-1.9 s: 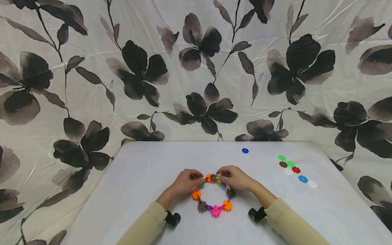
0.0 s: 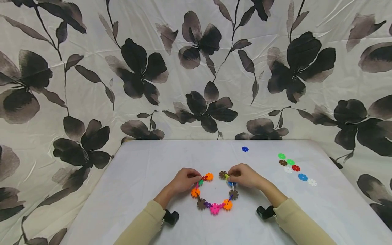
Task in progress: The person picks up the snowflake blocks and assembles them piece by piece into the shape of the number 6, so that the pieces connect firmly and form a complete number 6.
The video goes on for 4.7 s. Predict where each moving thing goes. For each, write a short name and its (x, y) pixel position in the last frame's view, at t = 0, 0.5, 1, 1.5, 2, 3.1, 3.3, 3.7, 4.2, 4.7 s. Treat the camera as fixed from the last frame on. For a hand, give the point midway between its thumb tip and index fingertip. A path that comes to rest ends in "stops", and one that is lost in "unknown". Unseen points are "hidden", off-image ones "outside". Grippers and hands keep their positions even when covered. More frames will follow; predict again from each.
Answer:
orange snowflake block: (209, 177) (210, 177) (212, 178) (215, 178) (221, 174) hidden hidden hidden hidden hidden
left hand: (196, 177) (195, 177) (199, 176) (204, 178) stops
right hand: (221, 177) (221, 177) (214, 173) (206, 180) (213, 176) (213, 178) (213, 178) (211, 178) stops

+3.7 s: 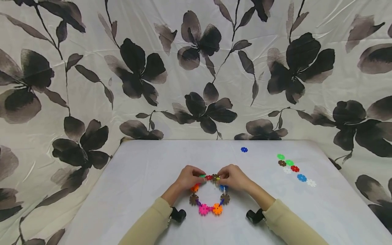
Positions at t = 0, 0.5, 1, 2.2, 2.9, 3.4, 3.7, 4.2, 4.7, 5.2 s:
orange snowflake block: hidden hidden hidden (240, 181) (220, 171) (205, 171) (203, 173) (203, 175) stops
left hand: (200, 176) (201, 177) (202, 177) (195, 180) stops
right hand: (211, 179) (208, 180) (208, 180) (235, 178) (214, 168) (201, 168) (198, 170) (197, 171) (197, 175) (195, 175)

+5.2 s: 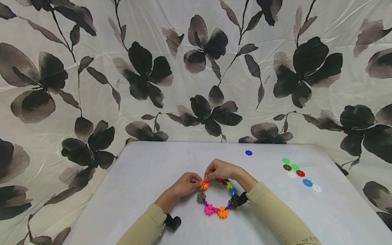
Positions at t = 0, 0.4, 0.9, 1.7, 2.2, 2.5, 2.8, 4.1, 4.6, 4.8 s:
dark blue snowflake block: (249, 153) (249, 153) (249, 153) (248, 154) (241, 157) (224, 163) (212, 167) (203, 171) stops
right hand: (199, 178) (207, 172) (242, 155) (243, 153) (236, 154) (219, 159) (208, 164) (198, 167) stops

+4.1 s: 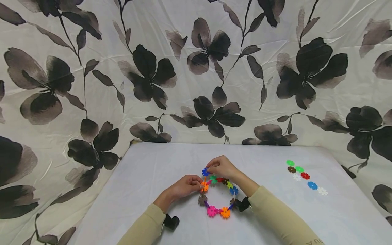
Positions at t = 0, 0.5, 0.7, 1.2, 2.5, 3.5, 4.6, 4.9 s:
brown snowflake block: (292, 169) (292, 169) (292, 169) (292, 169) (291, 169) (239, 163) (206, 170) (206, 171)
left hand: (198, 185) (198, 185) (197, 185) (197, 185) (199, 174) stops
right hand: (201, 168) (201, 170) (201, 170) (201, 172) (285, 168) (233, 160) (202, 169) (202, 169)

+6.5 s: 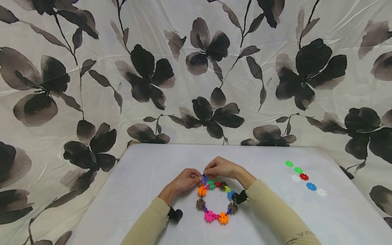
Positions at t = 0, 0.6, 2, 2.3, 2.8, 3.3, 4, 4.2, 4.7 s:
right hand: (199, 172) (196, 170) (198, 166) (198, 169) (197, 172) (202, 164) (280, 158) (284, 161) (278, 161)

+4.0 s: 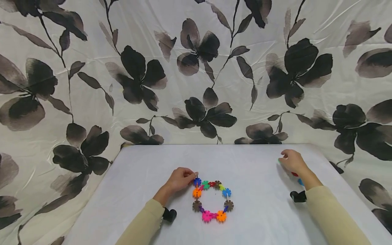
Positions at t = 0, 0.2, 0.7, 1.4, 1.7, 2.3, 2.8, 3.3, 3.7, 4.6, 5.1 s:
bright green snowflake block: (281, 160) (281, 160) (278, 162) (208, 165) (200, 166) (197, 168) stops
right hand: (273, 156) (277, 158) (271, 158) (204, 162) (196, 163) (194, 165) (192, 167) (195, 165) (234, 166) (282, 174) (281, 179)

